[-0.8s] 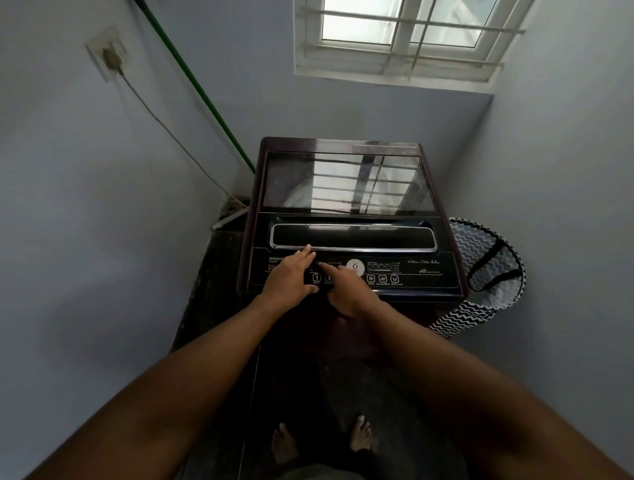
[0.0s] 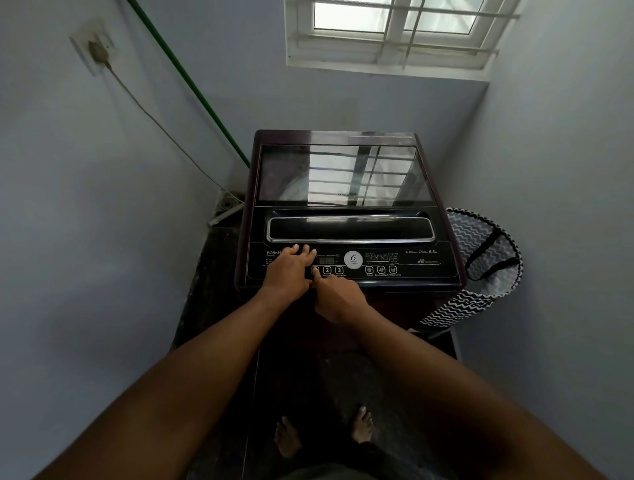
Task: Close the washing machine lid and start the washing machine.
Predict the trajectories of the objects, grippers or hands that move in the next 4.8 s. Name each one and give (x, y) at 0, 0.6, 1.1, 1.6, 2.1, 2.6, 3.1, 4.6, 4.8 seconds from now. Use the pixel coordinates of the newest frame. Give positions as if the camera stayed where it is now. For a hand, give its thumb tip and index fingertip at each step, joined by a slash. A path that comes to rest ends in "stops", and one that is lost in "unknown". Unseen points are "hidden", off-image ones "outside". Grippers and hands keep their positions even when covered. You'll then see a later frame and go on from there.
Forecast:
right hand: (319, 294)/(316, 263) (306, 289)/(310, 284) (313, 293)/(311, 270) (313, 294)/(314, 265) (314, 295)/(315, 265) (318, 298)/(316, 264) (331, 297)/(315, 270) (337, 308)/(328, 264) (337, 299)/(328, 262)

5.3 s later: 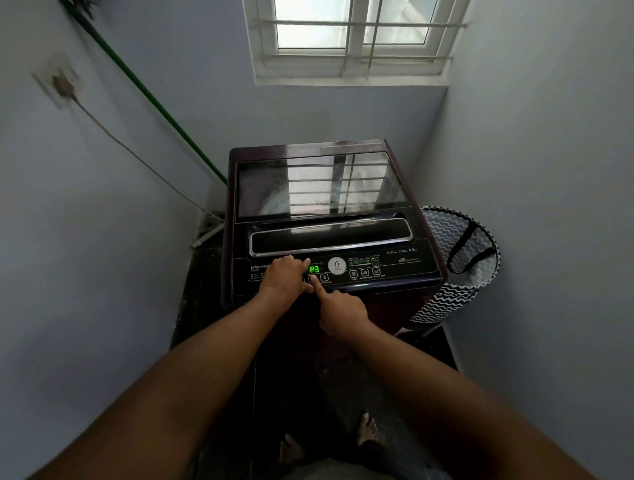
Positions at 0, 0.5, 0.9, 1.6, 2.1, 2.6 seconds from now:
right hand: (324, 313)/(314, 271) (318, 300)/(313, 278) (326, 309)/(312, 272) (326, 311)/(314, 273) (319, 305)/(313, 274) (337, 300)/(323, 279)

